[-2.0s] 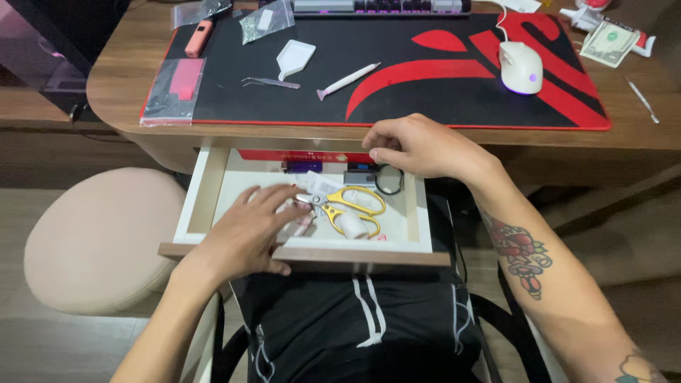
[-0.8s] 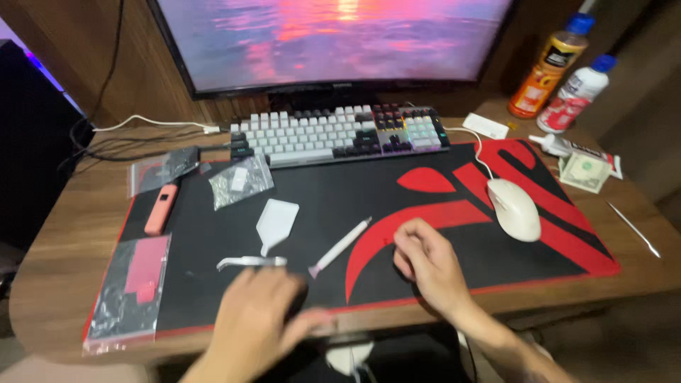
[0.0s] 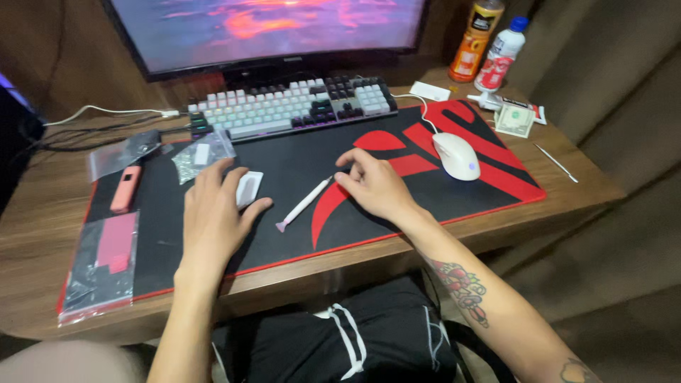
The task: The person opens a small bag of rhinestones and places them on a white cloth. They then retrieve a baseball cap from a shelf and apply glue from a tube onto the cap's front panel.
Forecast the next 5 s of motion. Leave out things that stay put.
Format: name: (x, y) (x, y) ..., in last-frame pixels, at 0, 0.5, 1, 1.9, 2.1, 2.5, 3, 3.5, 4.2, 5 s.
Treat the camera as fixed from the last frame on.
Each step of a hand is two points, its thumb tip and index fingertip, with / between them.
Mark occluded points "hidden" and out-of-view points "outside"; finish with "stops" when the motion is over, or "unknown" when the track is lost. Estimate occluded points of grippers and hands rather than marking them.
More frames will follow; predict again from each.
small white plastic tray: (248, 189) (252, 184) (252, 173) (198, 187) (192, 193) (194, 194) (194, 194) (194, 194) (194, 194) (313, 182)
white rhinestone picker pen: (304, 203) (304, 203) (304, 209) (301, 197) (304, 199) (306, 199) (301, 202) (308, 198) (303, 203) (339, 194)
small clear bag of rhinestones: (202, 155) (202, 155) (202, 155) (202, 155) (202, 155) (202, 155) (202, 155) (202, 155) (202, 160) (200, 170)
left hand: (269, 204)/(245, 174) (278, 184)/(260, 163) (269, 199)/(272, 181) (205, 196)/(191, 184) (212, 186)/(199, 192) (202, 241)/(201, 225) (167, 240)/(164, 219) (140, 259)/(136, 224) (209, 174)/(179, 145) (305, 197)/(319, 162)
right hand: (340, 179)/(339, 166) (334, 188)/(336, 165) (324, 199)/(317, 192) (330, 195)/(319, 181) (330, 191)/(323, 176) (332, 190)/(326, 186) (332, 195)/(322, 181) (330, 193)/(322, 180) (332, 195)/(326, 189) (366, 182)/(366, 178)

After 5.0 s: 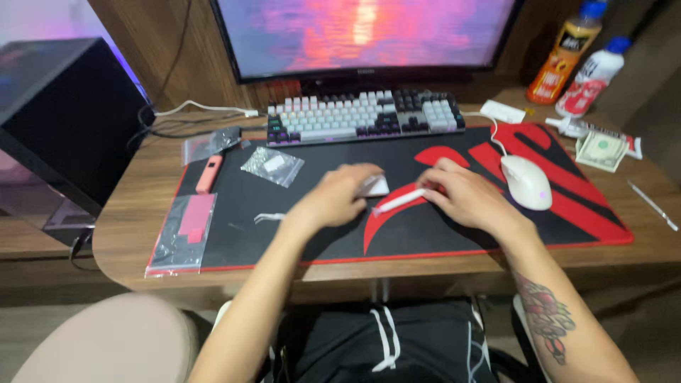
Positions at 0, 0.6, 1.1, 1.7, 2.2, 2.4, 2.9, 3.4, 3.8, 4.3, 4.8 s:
white rhinestone picker pen: (400, 200) (458, 158) (440, 156) (428, 159) stops
small clear bag of rhinestones: (272, 165) (287, 163) (288, 162) (296, 165) (375, 160) (390, 162) (391, 176) (381, 190) (375, 205) (378, 208) (373, 198)
left hand: (362, 202)/(380, 171) (292, 183)/(286, 179) (297, 183)/(291, 184) (297, 180)/(290, 183) (347, 148)/(347, 152) (378, 166)/(380, 166) (394, 187)/(390, 173) (372, 201)/(382, 198) (368, 194)/(375, 198) (366, 207)/(378, 197) (347, 192)/(359, 192)
right hand: (424, 196)/(425, 192) (472, 173)/(477, 176) (440, 203)/(440, 200) (573, 179)/(572, 174) (407, 165)/(402, 159) (378, 167)/(371, 170) (396, 167)/(396, 175) (378, 186)/(382, 197) (374, 212)/(383, 220) (384, 205)/(393, 213) (360, 215)/(359, 170)

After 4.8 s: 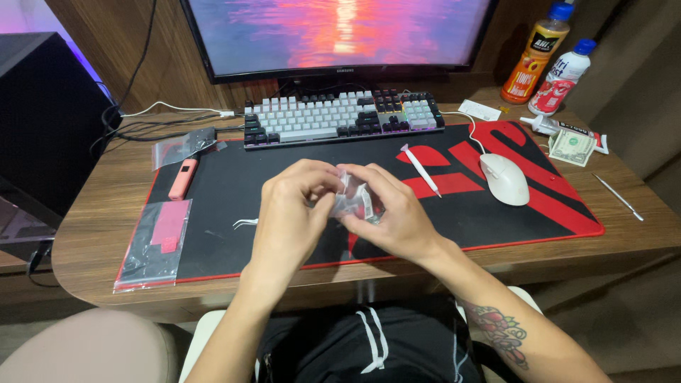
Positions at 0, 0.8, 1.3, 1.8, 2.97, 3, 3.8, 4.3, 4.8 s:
small white plastic tray: (351, 183) (351, 183) (351, 183) (351, 183) (342, 199) stops
small clear bag of rhinestones: (355, 199) (362, 208) (359, 210) (381, 180) stops
left hand: (328, 193)/(341, 193) (340, 218)/(345, 204) (336, 216)/(353, 225) (325, 196)/(321, 167) (352, 219)/(340, 174) (351, 220)/(340, 175) (351, 219)/(343, 181) stops
right hand: (342, 217)/(340, 171) (340, 232)/(338, 187) (345, 231)/(339, 195) (369, 200)/(364, 170) (372, 205)/(364, 178) stops

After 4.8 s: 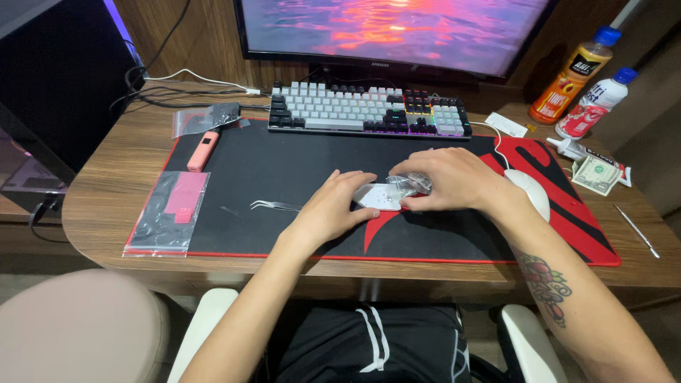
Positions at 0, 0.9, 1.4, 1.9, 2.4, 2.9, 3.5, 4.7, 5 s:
small white plastic tray: (378, 197) (377, 197) (379, 197) (383, 198) (387, 201) (387, 201) hidden (391, 197) (392, 195)
small clear bag of rhinestones: (410, 185) (406, 184) (414, 188) (427, 187) (420, 189) (406, 195) (389, 182) (319, 157) (319, 157)
left hand: (376, 217)/(372, 179) (376, 217)/(372, 179) (375, 217)/(372, 179) (383, 219)/(375, 170) (420, 199)/(411, 171) (386, 179)/(405, 167) (388, 150)/(393, 154) (391, 234)/(351, 176) (386, 227)/(359, 174)
right hand: (401, 203)/(392, 175) (397, 202)/(388, 174) (406, 209)/(399, 175) (418, 192)/(422, 155) (419, 180)/(430, 162) (425, 176)/(422, 175) (400, 157)/(397, 152) (385, 223)/(394, 192) (379, 219)/(396, 196)

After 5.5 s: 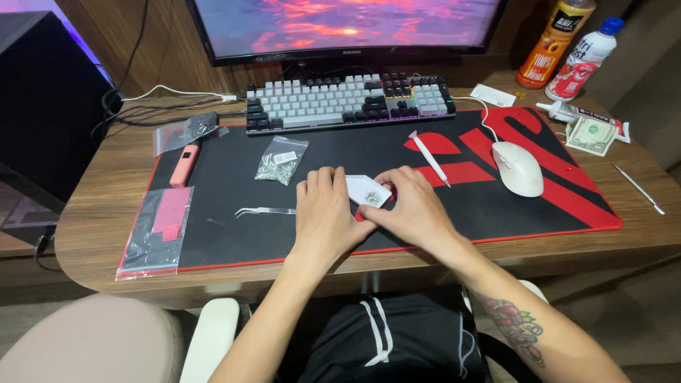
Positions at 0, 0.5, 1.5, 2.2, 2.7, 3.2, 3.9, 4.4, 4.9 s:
small white plastic tray: (367, 191) (364, 193) (350, 195) (356, 182) (352, 183) (342, 183) stops
left hand: (363, 220)/(339, 174) (367, 218)/(337, 178) (342, 212)/(315, 187) (336, 220)/(337, 156) (362, 221)/(344, 167) (361, 217)/(329, 170) (366, 214)/(326, 175) (363, 211)/(322, 176) (364, 215)/(331, 175)
right hand: (363, 215)/(377, 188) (359, 215)/(375, 191) (359, 225)/(370, 192) (378, 205)/(369, 157) (390, 201)/(383, 163) (387, 202)/(380, 167) stops

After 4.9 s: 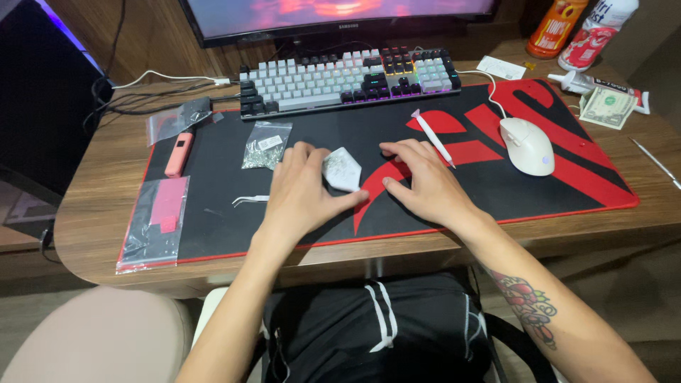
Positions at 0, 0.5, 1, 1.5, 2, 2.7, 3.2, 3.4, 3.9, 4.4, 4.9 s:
small white plastic tray: (342, 170) (338, 170) (361, 170) (362, 172) (362, 176) (362, 174) (363, 178) (357, 178) (360, 171) (357, 182) (350, 184)
left hand: (364, 201)/(329, 160) (356, 199)/(323, 159) (372, 209)/(349, 144) (338, 203)/(316, 166) (325, 194)/(312, 176) (328, 195)/(313, 176) (326, 198)/(312, 179) (326, 198)/(312, 179) (319, 196)/(312, 180) stops
right hand: (387, 187)/(380, 151) (385, 187)/(377, 151) (374, 207)/(364, 141) (365, 211)/(364, 128) (361, 217)/(356, 133) (364, 213)/(363, 131) (369, 212)/(354, 134) (362, 212)/(350, 130) (366, 210)/(359, 121) (364, 221)/(351, 131) (356, 223)/(343, 135)

